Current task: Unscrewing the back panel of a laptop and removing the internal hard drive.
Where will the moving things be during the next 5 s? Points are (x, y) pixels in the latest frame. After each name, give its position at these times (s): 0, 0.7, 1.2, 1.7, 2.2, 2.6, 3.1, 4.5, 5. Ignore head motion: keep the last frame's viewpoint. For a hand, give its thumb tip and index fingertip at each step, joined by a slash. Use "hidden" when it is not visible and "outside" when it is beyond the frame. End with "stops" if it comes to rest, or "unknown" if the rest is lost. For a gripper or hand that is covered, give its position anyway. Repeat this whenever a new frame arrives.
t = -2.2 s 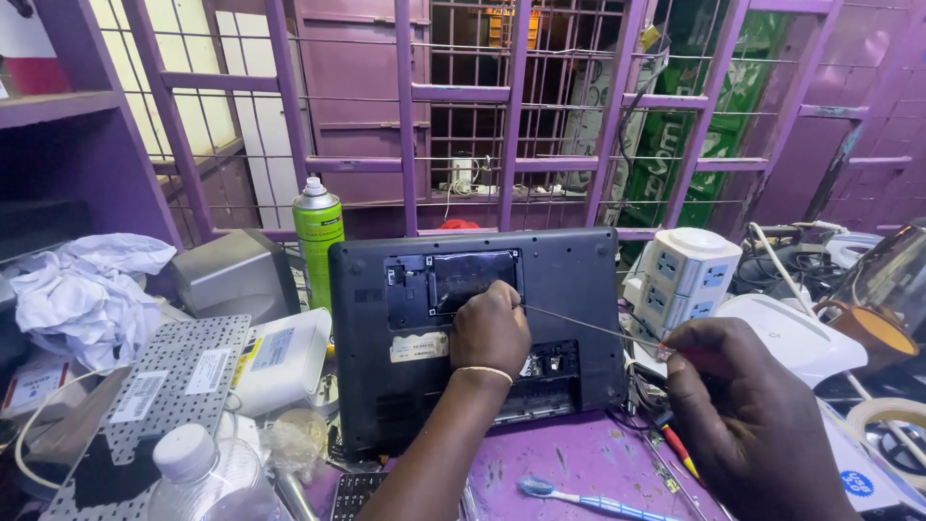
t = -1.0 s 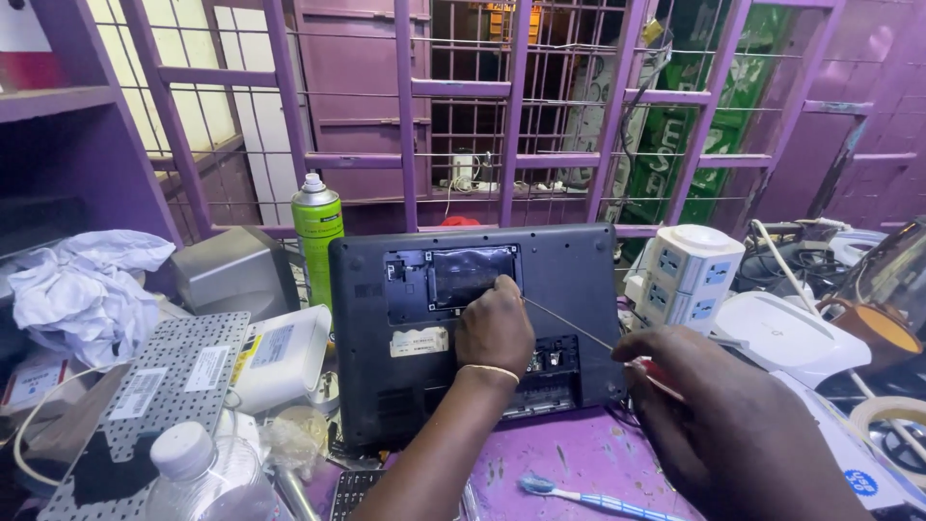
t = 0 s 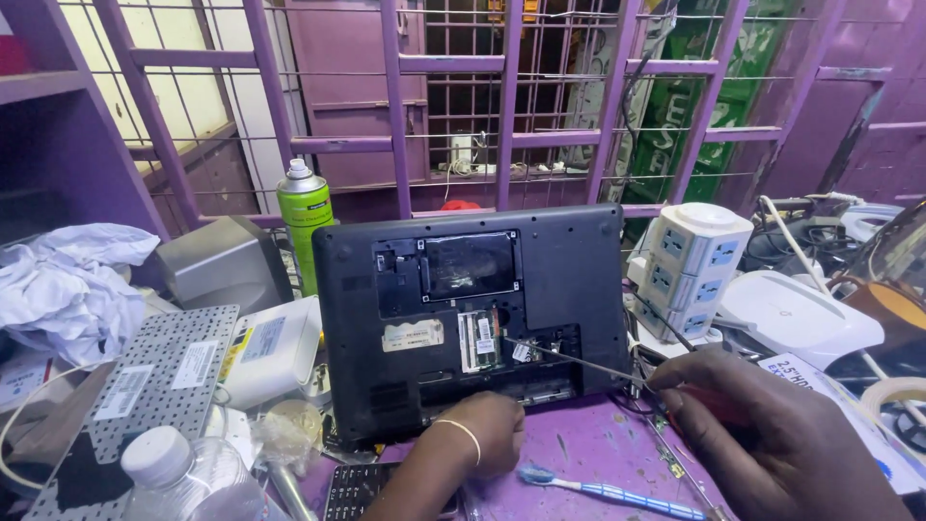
red-handled screwdriver: (637, 379) (647, 388) (543, 368) (526, 358) (441, 361) (430, 348) (442, 344) (416, 339) (430, 336)
left hand: (499, 448)/(508, 455) (515, 395)/(500, 403) (405, 293)/(293, 273) (401, 293)/(316, 287) (383, 284)/(331, 295) (381, 285)/(327, 293) stops
right hand: (669, 405)/(655, 396) (684, 404)/(671, 401) (563, 396)/(555, 379) (548, 386)/(544, 372) (467, 402)/(469, 394) (454, 387)/(467, 401) (463, 369)/(477, 356) (442, 380)/(452, 378) (445, 367)/(472, 362)

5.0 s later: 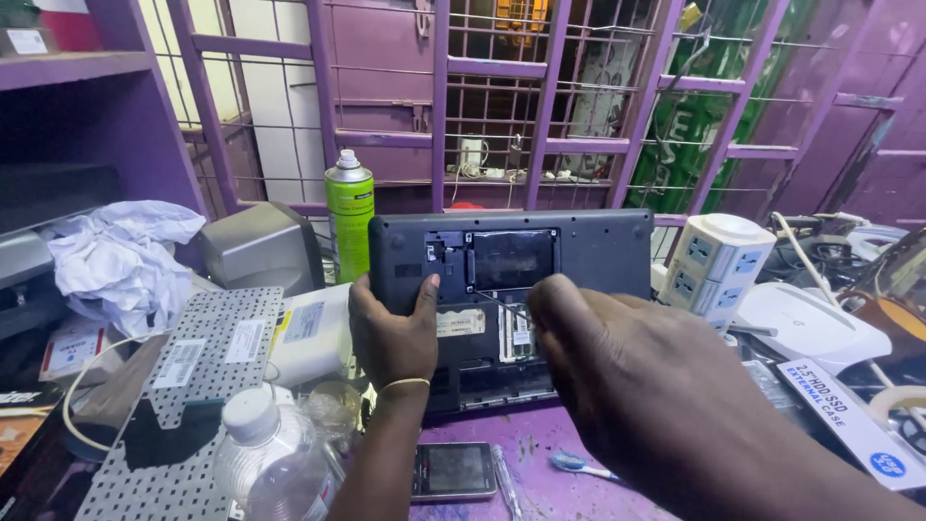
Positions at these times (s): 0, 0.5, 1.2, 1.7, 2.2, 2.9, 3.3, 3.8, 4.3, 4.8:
red-handled screwdriver: (521, 316) (533, 321) (510, 298) (499, 293) (495, 308) (498, 314) (493, 337) (700, 357) (704, 394) (718, 363)
left hand: (433, 278)/(372, 277) (447, 295)/(410, 248) (472, 297)/(470, 292) (467, 289)/(467, 294) (464, 289)/(467, 294) (466, 291)/(468, 291) (468, 283)/(467, 292) (570, 359)/(566, 366) (534, 432)/(556, 438) (543, 405)/(551, 417)
right hand: (536, 344)/(560, 341) (516, 352)/(548, 318) (554, 335)/(535, 324) (527, 334)/(525, 325) (522, 365)/(535, 366) (491, 359)/(530, 348) (463, 398)/(489, 392) (682, 352)/(681, 377) (738, 362)/(737, 404) (727, 352)/(728, 377)

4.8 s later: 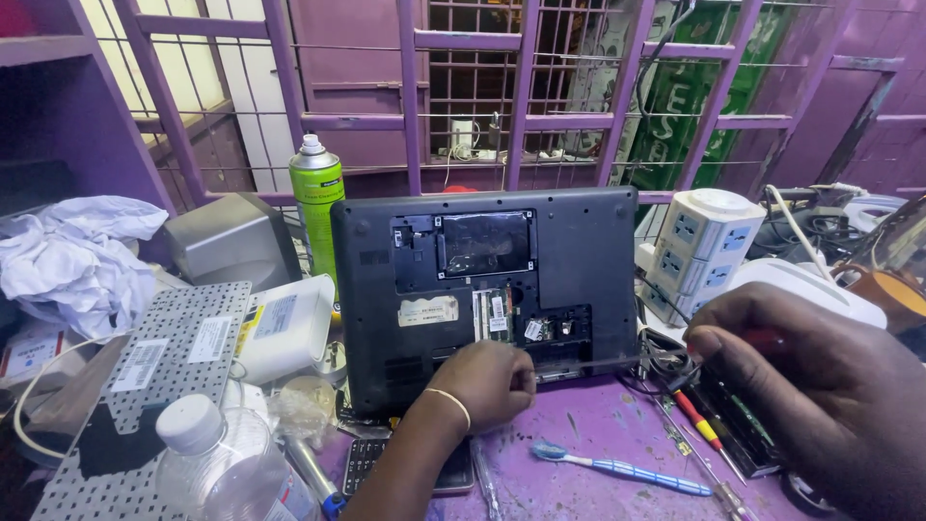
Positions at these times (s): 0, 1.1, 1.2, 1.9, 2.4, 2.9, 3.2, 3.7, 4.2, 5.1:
red-handled screwdriver: (687, 349) (551, 235) (550, 231) (539, 248) (530, 249) (530, 249) (504, 254) (499, 251) (495, 247) (506, 239)
left hand: (517, 395)/(524, 407) (446, 234)/(433, 194) (447, 233)/(434, 194) (445, 234)/(433, 194) (444, 234)/(432, 196) (444, 233)/(432, 195) (448, 233)/(434, 195) (452, 223)/(438, 207) (447, 234)/(444, 228) (462, 259)/(430, 186)
right hand: (697, 337)/(698, 363) (572, 249)/(574, 239) (571, 247)/(577, 236) (563, 270)/(551, 254) (553, 270)/(547, 254) (555, 266)/(550, 252) (543, 287)/(520, 271) (470, 284)/(462, 272) (520, 266)/(532, 242) (529, 263)/(528, 253)

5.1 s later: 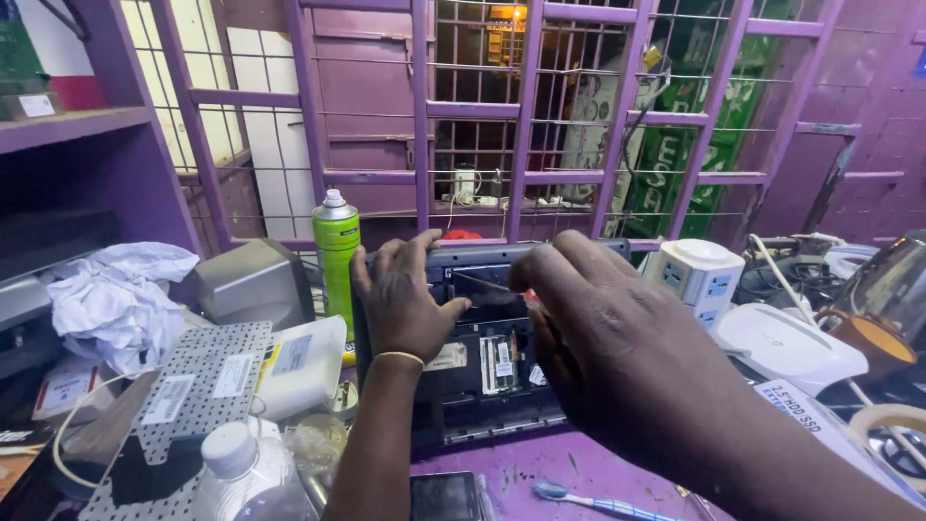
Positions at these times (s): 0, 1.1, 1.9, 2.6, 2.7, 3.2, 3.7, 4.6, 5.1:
red-handled screwdriver: (509, 289) (518, 291) (532, 294) (532, 300) (531, 299) (549, 300) (666, 352) (651, 418) (578, 360)
left hand: (468, 303)/(440, 238) (452, 307)/(448, 271) (451, 276)/(446, 276) (447, 274)/(443, 279) (445, 274)/(442, 283) (445, 274)/(443, 282) (479, 297)/(474, 306) (508, 470)/(520, 483) (531, 385)/(508, 424)
right hand: (528, 309)/(527, 301) (535, 312)/(526, 287) (542, 303)/(548, 295) (526, 319)/(549, 290) (561, 324)/(546, 305) (571, 328)/(571, 307) (708, 357)/(708, 367) (678, 402)/(679, 411) (620, 347)/(604, 322)

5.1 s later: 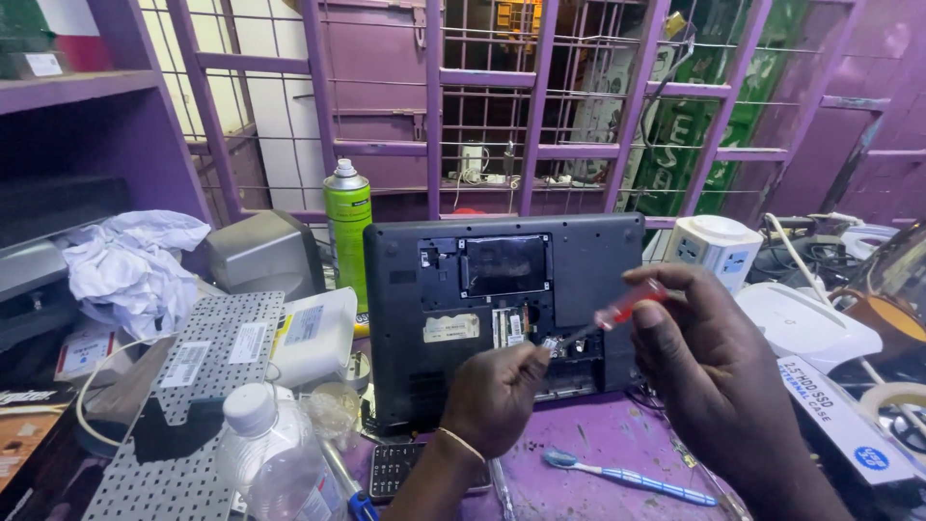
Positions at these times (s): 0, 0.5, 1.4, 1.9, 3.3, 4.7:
red-handled screwdriver: (596, 326) (351, 225) (344, 215) (348, 214) (562, 234) (546, 252)
left hand: (547, 352)/(522, 390) (406, 297)/(369, 311) (403, 300)/(371, 311) (404, 303)/(373, 310) (425, 278)/(410, 254) (419, 257)/(423, 265)
right hand: (643, 310)/(626, 286) (439, 263)/(435, 254) (433, 260)/(422, 251) (434, 262)/(424, 258) (557, 229)/(535, 236) (556, 247)/(536, 248)

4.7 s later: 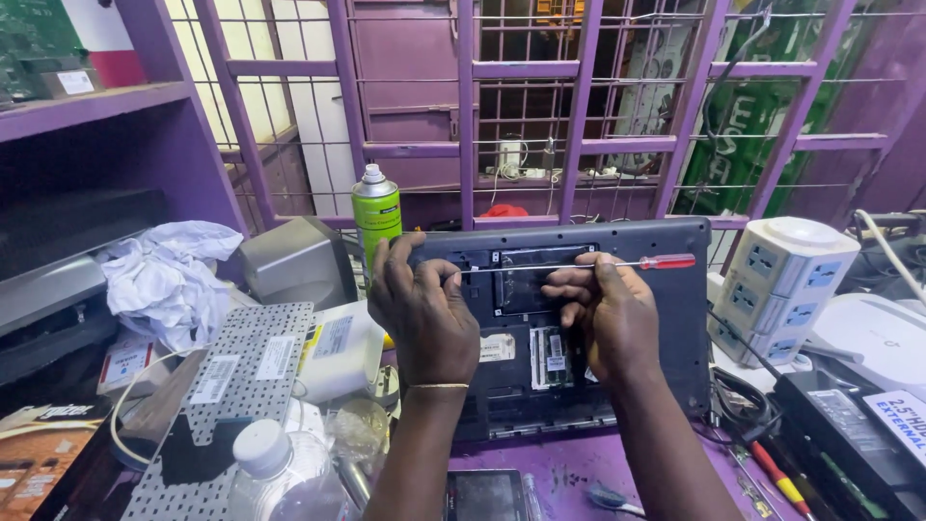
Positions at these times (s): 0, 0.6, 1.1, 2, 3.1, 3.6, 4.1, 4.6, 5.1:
red-handled screwdriver: (593, 265) (645, 272) (598, 275) (605, 281) (613, 312) (613, 337) (658, 321) (643, 321) (632, 430)
2.5-inch laptop hard drive: (538, 281) (538, 281) (538, 281) (554, 285) (527, 291) (541, 324) (591, 337) (587, 367) (566, 309)
left hand: (450, 273)/(455, 282) (463, 271)/(464, 276) (467, 257)/(479, 260) (493, 291)/(497, 256) (434, 266)/(468, 232) (444, 274)/(522, 278) (519, 292)/(567, 353) (561, 327)/(626, 377) (528, 292)/(606, 290)
right hand: (605, 259)/(582, 260) (670, 238)/(630, 274) (599, 252)/(577, 293) (564, 288)/(584, 245) (569, 319)/(566, 285) (574, 358)/(570, 328) (633, 332)/(607, 301) (617, 336)/(596, 301) (678, 478)/(653, 454)

